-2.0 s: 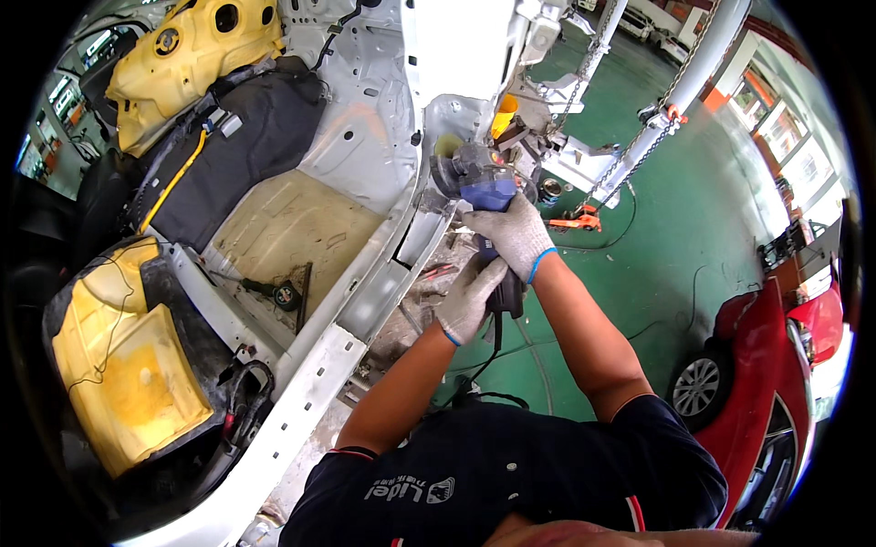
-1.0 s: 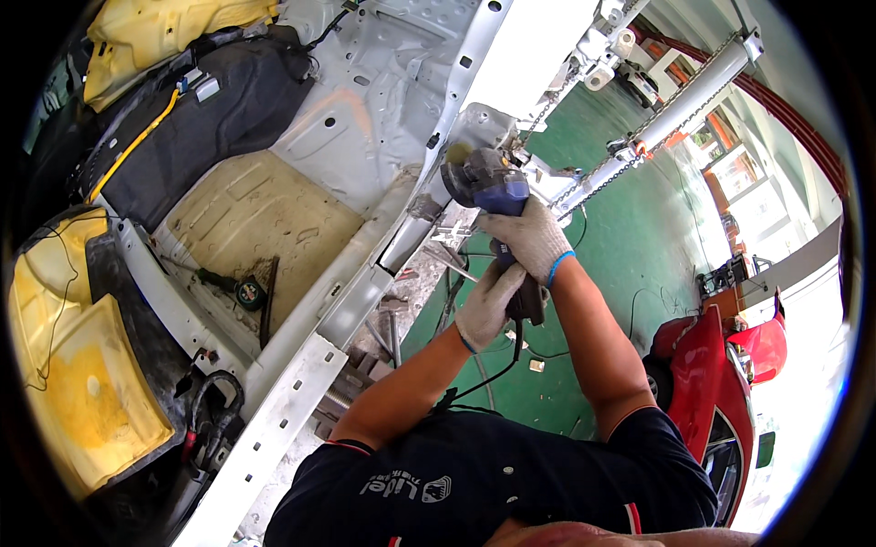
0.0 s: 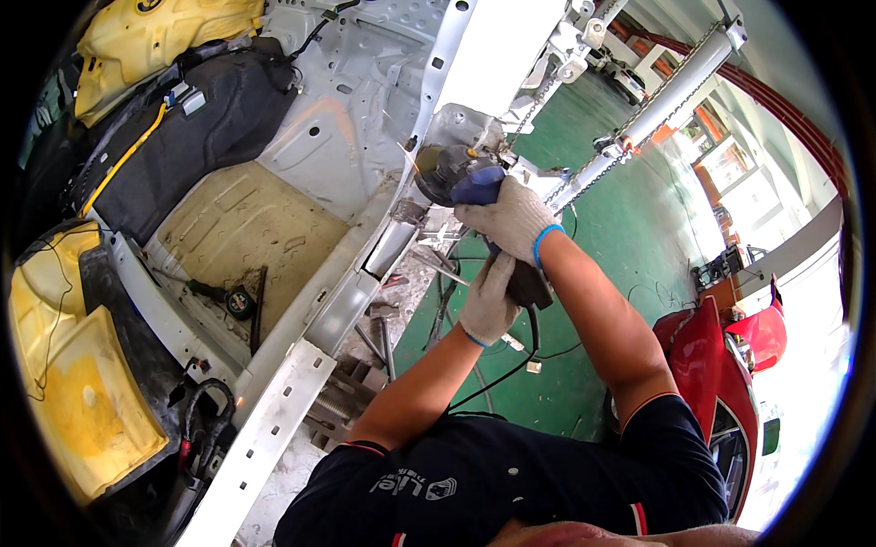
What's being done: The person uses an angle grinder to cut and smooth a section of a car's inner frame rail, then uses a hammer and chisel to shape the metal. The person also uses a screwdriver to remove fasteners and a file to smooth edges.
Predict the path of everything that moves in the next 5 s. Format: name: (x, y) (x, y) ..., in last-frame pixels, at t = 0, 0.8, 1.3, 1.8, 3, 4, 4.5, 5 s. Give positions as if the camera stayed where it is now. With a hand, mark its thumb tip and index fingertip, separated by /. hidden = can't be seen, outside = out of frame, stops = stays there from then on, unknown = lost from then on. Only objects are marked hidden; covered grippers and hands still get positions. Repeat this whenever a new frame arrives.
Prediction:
blue angle grinder: (490, 202) (489, 201) (497, 231) (524, 322) (426, 462) (288, 483) (292, 477) (286, 472)
left hand: (504, 248)/(525, 238) (504, 247)/(529, 232) (526, 296)/(535, 275) (535, 385)/(515, 355) (442, 486)/(427, 491) (307, 475)/(293, 492) (327, 488)/(322, 493) (410, 424)/(395, 420)
right hand: (460, 212)/(498, 203) (461, 210)/(479, 202) (479, 244)/(506, 233) (513, 306)/(507, 318) (430, 440)/(432, 448) (474, 396)/(478, 399) (431, 395)/(441, 393) (374, 372)/(380, 371)

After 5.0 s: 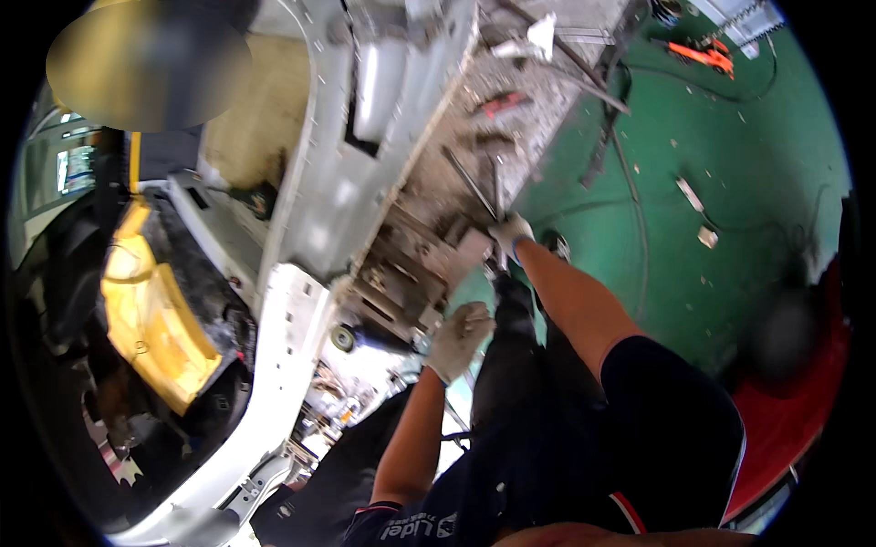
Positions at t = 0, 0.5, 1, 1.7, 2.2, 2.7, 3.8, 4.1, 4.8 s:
steel-handled club hammer: (495, 185) (532, 232) (602, 336) (624, 503) (603, 465) (584, 387) (618, 352) (601, 357) (597, 346)
shiny steel chisel: (469, 183) (496, 213) (571, 244) (408, 51) (392, 116) (520, 253) (430, 230) stops
long dark flat chisel: (267, 201) (267, 201) (267, 201) (267, 201) (267, 201) (267, 201) (306, 166) (254, 157) (214, 202)
left hand: (489, 326)/(481, 310) (517, 287)/(515, 251) (559, 280)/(549, 275) (540, 402)/(341, 197) (486, 222)/(308, 196) (561, 254)/(531, 255) (294, 150)/(295, 150) (237, 135)/(238, 134) (181, 162)/(178, 125)
right hand: (490, 224)/(502, 219) (531, 268)/(530, 275) (603, 344)/(590, 328) (627, 421)/(638, 394) (604, 396)/(614, 365) (591, 360)/(599, 344) (603, 346)/(604, 348) (590, 355)/(591, 353) (586, 347)/(588, 347)

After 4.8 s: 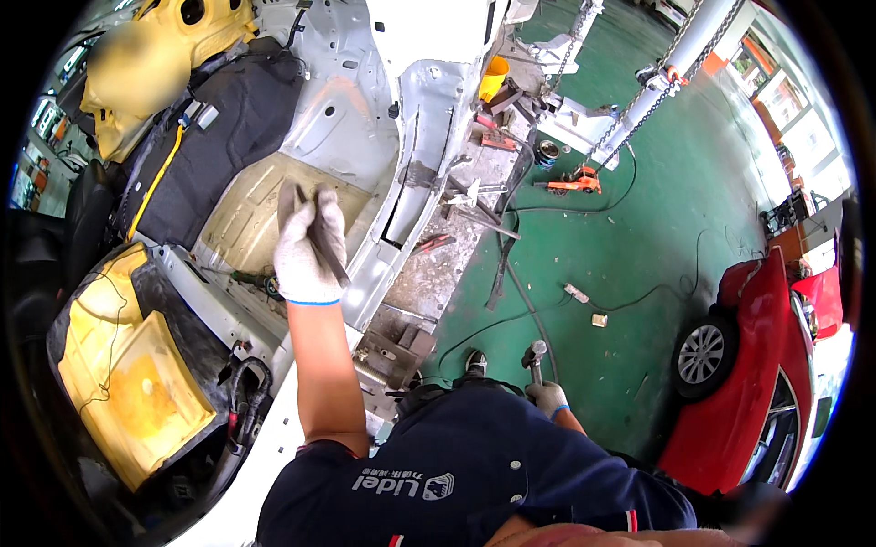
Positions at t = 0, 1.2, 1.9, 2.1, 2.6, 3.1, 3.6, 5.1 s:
steel-handled club hammer: (535, 366) (528, 374) (543, 378) (553, 364) (604, 296) (521, 256) (577, 290) (619, 315)
long dark flat chisel: (322, 241) (424, 266) (498, 163) (495, 164) (495, 167) (480, 148) (494, 166) (479, 157)
left hand: (308, 206)/(305, 184) (445, 251)/(445, 243) (546, 179)/(517, 176) (541, 181)/(512, 179) (531, 183)/(508, 185) (509, 178)/(503, 179) (529, 183)/(508, 187) (517, 168)/(496, 174)
right hand: (527, 392)/(527, 394) (521, 400)/(523, 399) (533, 405)/(534, 407) (543, 388)/(542, 390) (578, 313)/(578, 304) (494, 275)/(498, 283) (543, 295)/(544, 299) (561, 299)/(559, 297)

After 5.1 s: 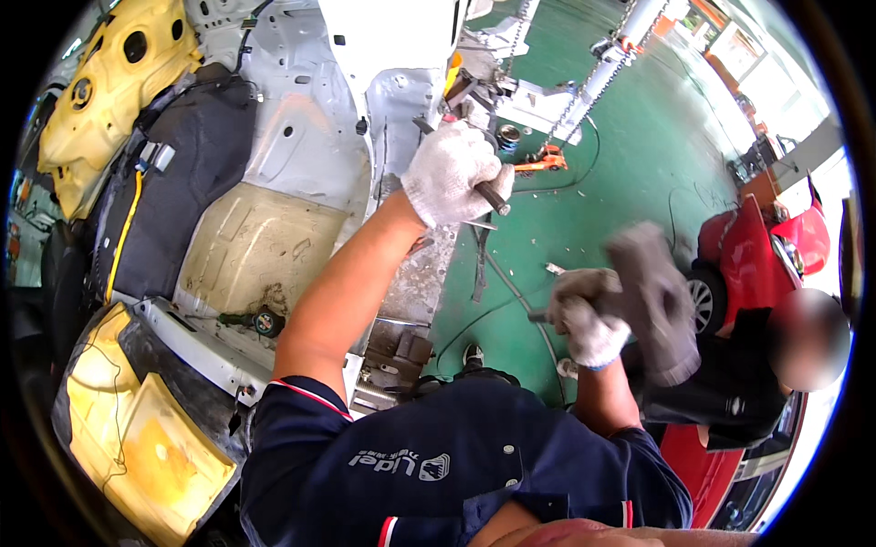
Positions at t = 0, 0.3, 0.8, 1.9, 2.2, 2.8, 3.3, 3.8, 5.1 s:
steel-handled club hammer: (623, 304) (554, 287) (606, 321) (544, 255) (612, 285) (600, 269) (645, 260) (611, 259) (659, 287)
long dark flat chisel: (463, 165) (465, 174) (471, 166) (473, 166) (475, 186) (471, 164) (471, 159) (467, 165) (486, 175)
left hand: (501, 170)/(481, 181) (507, 186)/(485, 193) (514, 174)/(490, 184) (516, 203)/(498, 206) (515, 202)/(496, 208) (512, 177)/(487, 181) (508, 175)/(495, 177) (499, 190)/(497, 185) (521, 189)/(510, 191)
right hand: (564, 297)/(561, 295) (525, 293)/(527, 303) (562, 317)/(564, 318) (531, 279)/(529, 292) (569, 287)/(566, 293) (560, 268)/(554, 264) (615, 252)/(605, 263) (572, 256)/(572, 268) (603, 286)/(603, 295)

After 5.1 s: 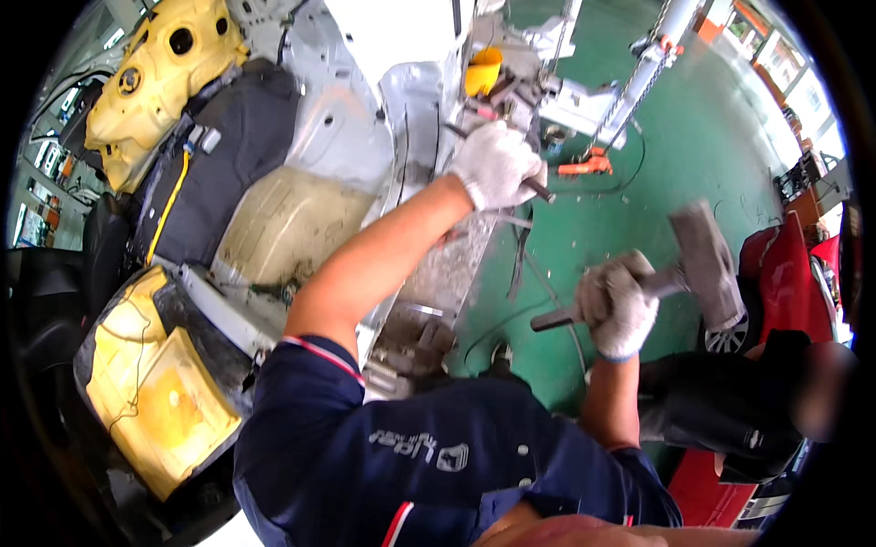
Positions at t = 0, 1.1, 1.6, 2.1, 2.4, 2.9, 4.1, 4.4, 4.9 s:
steel-handled club hammer: (668, 280) (580, 227) (671, 286) (734, 356) (620, 247) (700, 282) (718, 321) (572, 225) (722, 301)
long dark flat chisel: (498, 161) (493, 130) (485, 129) (487, 129) (483, 153) (482, 135) (484, 127) (494, 130) (484, 127)
left hand: (533, 176)/(521, 178) (532, 156)/(520, 151) (523, 144)/(516, 139) (527, 138)/(510, 141) (517, 144)/(500, 150) (529, 135)/(506, 140) (530, 131)/(504, 134) (543, 142)/(516, 150) (520, 140)/(503, 134)
right hand: (607, 275)/(606, 285) (592, 265)/(586, 276) (645, 276)/(634, 289) (736, 301)/(713, 319) (569, 248)/(567, 262) (672, 259)/(665, 275) (783, 324)/(747, 349) (588, 242)/(584, 251) (705, 279)/(688, 299)

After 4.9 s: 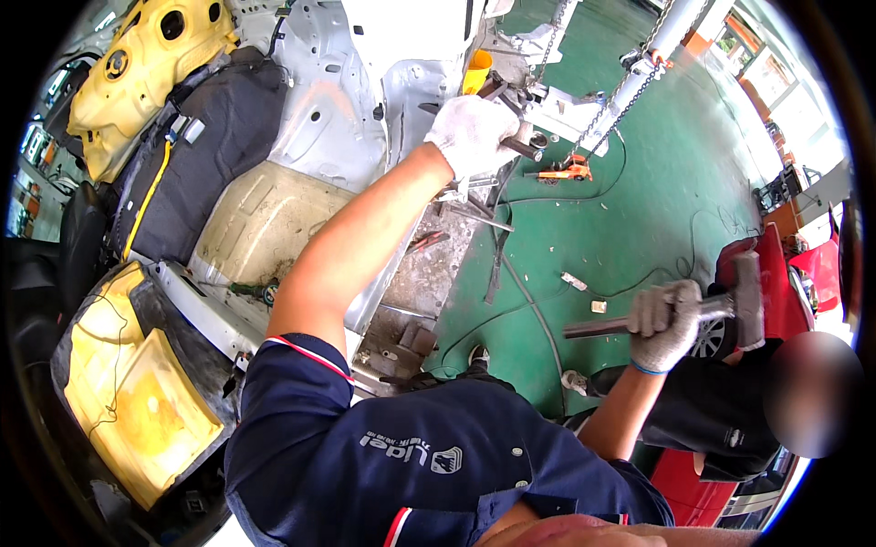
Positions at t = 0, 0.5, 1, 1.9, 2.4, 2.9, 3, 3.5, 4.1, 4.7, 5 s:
steel-handled club hammer: (709, 309) (597, 269) (710, 317) (723, 288) (708, 290) (567, 240) (594, 241) (715, 275) (755, 291) (694, 268) (710, 279)
long dark flat chisel: (480, 131) (493, 162) (472, 133) (466, 131) (475, 126) (466, 129) (472, 137) (473, 125) (469, 126) (477, 126) (469, 124)
left hand: (515, 146)/(499, 139) (528, 175)/(514, 170) (511, 146)/(496, 140) (516, 140)/(494, 137) (521, 136)/(495, 139) (514, 134)/(486, 140) (515, 145)/(486, 149) (513, 135)/(502, 129) (515, 131)/(493, 133) (512, 129)/(487, 133) (506, 128)/(482, 129)
right hand: (694, 288)/(677, 306) (541, 275)/(547, 291) (774, 322)/(751, 341) (768, 318)/(742, 341) (679, 265)/(669, 277) (532, 256)/(537, 274) (545, 249)/(547, 266) (751, 296)/(729, 321) (761, 265)/(744, 276) (658, 251)/(653, 268) (776, 290)/(756, 301)

